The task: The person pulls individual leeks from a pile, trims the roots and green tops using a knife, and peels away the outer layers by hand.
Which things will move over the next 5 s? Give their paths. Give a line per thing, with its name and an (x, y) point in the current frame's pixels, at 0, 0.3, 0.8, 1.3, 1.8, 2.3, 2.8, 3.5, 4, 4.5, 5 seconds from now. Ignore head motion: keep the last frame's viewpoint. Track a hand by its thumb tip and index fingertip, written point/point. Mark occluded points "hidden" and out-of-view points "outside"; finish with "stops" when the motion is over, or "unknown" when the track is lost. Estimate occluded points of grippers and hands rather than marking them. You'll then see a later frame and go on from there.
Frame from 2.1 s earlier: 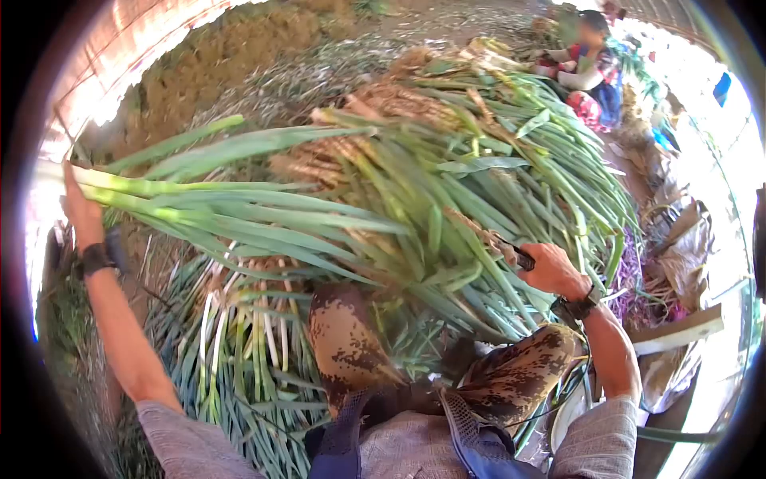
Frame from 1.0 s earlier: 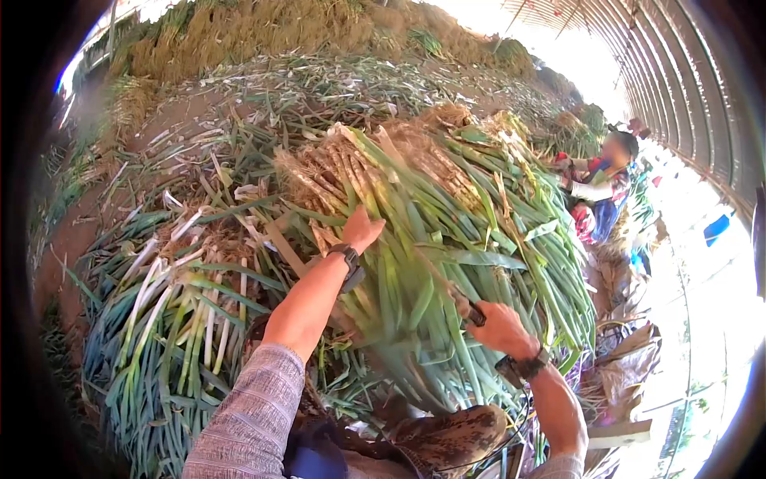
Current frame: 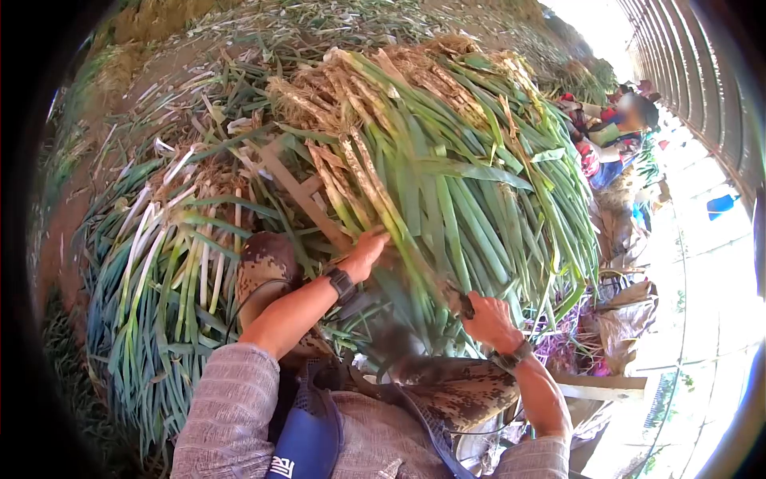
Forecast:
knife with black handle: (445, 287) (429, 260) (373, 187) (453, 297) (431, 279) (413, 253) (383, 214) (384, 231) (369, 209) (393, 226) (441, 267)
bunch of leeks: (401, 239) (398, 233) (389, 223) (395, 240) (386, 240) stops
left hand: (388, 229)/(396, 229) (387, 230)/(392, 227) (390, 230)/(397, 226) (375, 214)/(382, 213) (363, 217)/(376, 217) (362, 218)/(373, 221) (360, 230)/(358, 226) (341, 204)/(339, 204) (353, 204)/(352, 214) (339, 208)/(338, 213) (342, 178)/(333, 184)
right hand: (464, 312)/(472, 300) (445, 280)/(452, 270) (400, 205)/(405, 201) (477, 310)/(482, 302) (454, 295)/(457, 286) (434, 271)/(440, 264) (406, 237)/(414, 234) (403, 242)/(409, 242) (393, 224)/(397, 220) (414, 244)/(419, 234) (463, 287)/(467, 280)

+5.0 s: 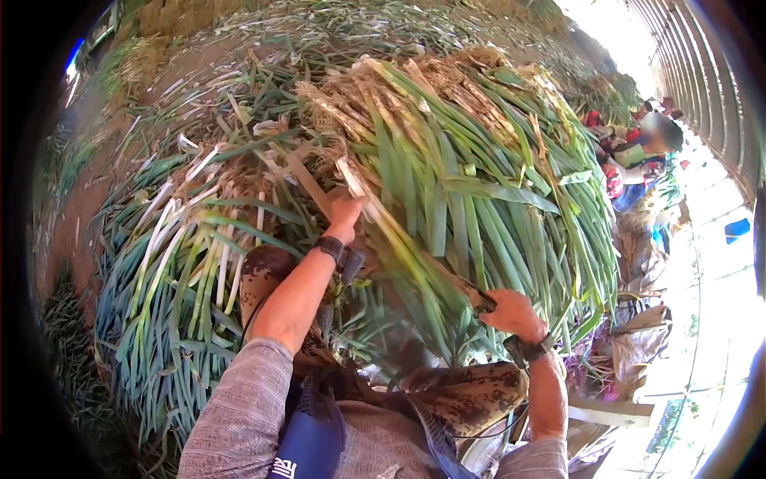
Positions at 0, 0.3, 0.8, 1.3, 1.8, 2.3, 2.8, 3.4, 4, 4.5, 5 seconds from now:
knife with black handle: (463, 287) (463, 293) (457, 301) (426, 264) (403, 222) (384, 210) (429, 266) (439, 288) (437, 255) (439, 284) (445, 274)
bunch of leeks: (405, 251) (406, 251) (391, 257) (390, 251) (384, 240) (381, 253) (388, 257) (380, 245) (404, 253) (390, 262) (206, 109)
left hand: (369, 190)/(359, 196) (381, 194)/(377, 198) (361, 187)/(365, 181) (356, 184)/(366, 181) (337, 177)/(359, 179) (328, 179)/(360, 192) (375, 204)/(377, 208) (368, 187)/(363, 192) (399, 202)/(408, 202) (378, 198)/(380, 205) unknown
right hand: (484, 309)/(489, 302) (484, 319)/(489, 307) (474, 319)/(478, 309) (451, 282)/(454, 272) (420, 244)/(427, 233) (410, 231)/(418, 217) (454, 292)/(459, 280) (462, 306)/(464, 295) (455, 277)/(461, 266) (459, 303)/(459, 292) (466, 294)/(469, 287)

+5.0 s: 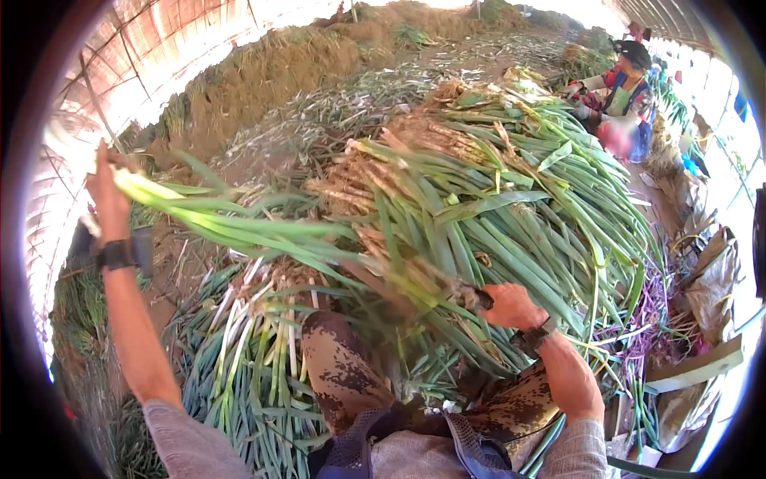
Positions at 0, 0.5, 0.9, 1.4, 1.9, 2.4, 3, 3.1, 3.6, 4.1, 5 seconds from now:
knife with black handle: (457, 292) (479, 256) (507, 237) (524, 216) (493, 248) (468, 243) (458, 256) (461, 262) (452, 293) (451, 293) (457, 277)
bunch of leeks: (233, 225) (224, 355) (235, 362) stops
single leek: hidden hidden hidden hidden hidden (401, 247) (402, 233) (402, 239) (387, 265) (399, 257) (422, 254)
left hand: (112, 139)/(116, 153) (227, 322)/(219, 306) (392, 185)/(385, 176) (471, 195)/(461, 191) (466, 277)/(466, 260) (372, 229)/(371, 229) (387, 224)/(393, 224) (392, 228)/(396, 228) (341, 219)/(350, 226) (376, 233)/(380, 232) (404, 241)/(415, 237)
right hand: (481, 303)/(484, 297) (498, 289)/(503, 277) (532, 266)/(539, 259) (547, 245)/(555, 235) (518, 275)/(526, 264) (492, 269)/(500, 261) (484, 277)/(491, 266) (483, 284)/(491, 273) (480, 311)/(484, 300) (468, 306)/(472, 296) (468, 296)/(476, 286)

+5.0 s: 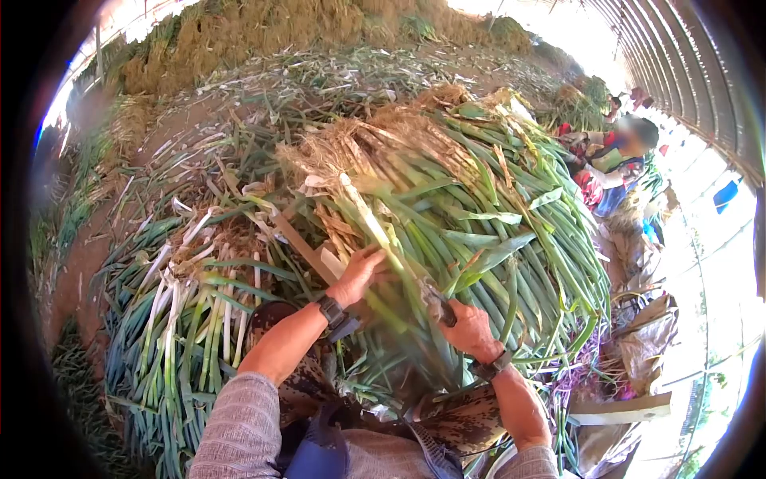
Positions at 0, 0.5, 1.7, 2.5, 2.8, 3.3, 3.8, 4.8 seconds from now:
knife with black handle: (431, 296) (433, 273) (449, 236) (439, 237) (435, 270) (417, 301) (426, 303) (404, 281)
single leek: (397, 263) (407, 276) (379, 262) (383, 273) (373, 308) (374, 321) (318, 277) (187, 348)
leek with loose outer leaf: hidden hidden hidden hidden hidden (377, 279) (377, 279) (361, 277)
left hand: (383, 246)/(392, 243) (402, 260)/(404, 260) (372, 208)/(374, 211) (394, 237)/(393, 243) (382, 281)/(381, 283) (379, 291)/(379, 294) (263, 181)/(280, 196) (354, 232)/(349, 230)
right hand: (439, 317)/(447, 309) (441, 293)/(452, 283) (465, 267)/(473, 261) (464, 265)/(473, 257) (460, 297)/(465, 283) (444, 320)/(450, 316) (446, 330)/(453, 320) (421, 311)/(428, 305)

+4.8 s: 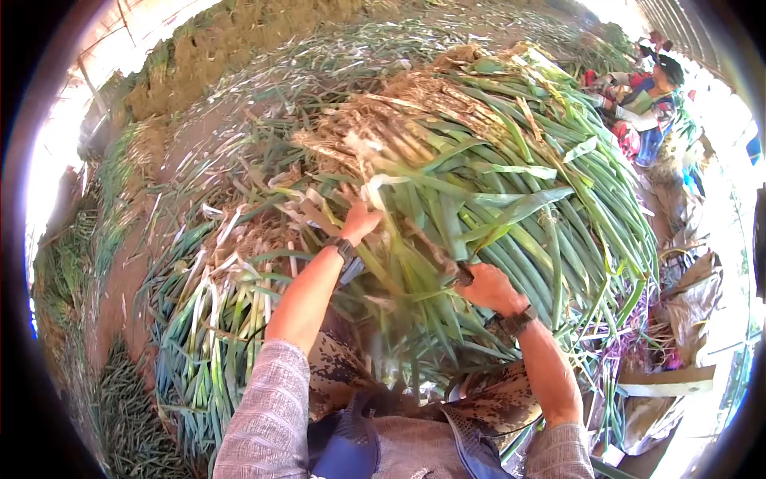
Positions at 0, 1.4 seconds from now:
left hand: (381, 207)/(376, 207) (380, 187)/(379, 186)

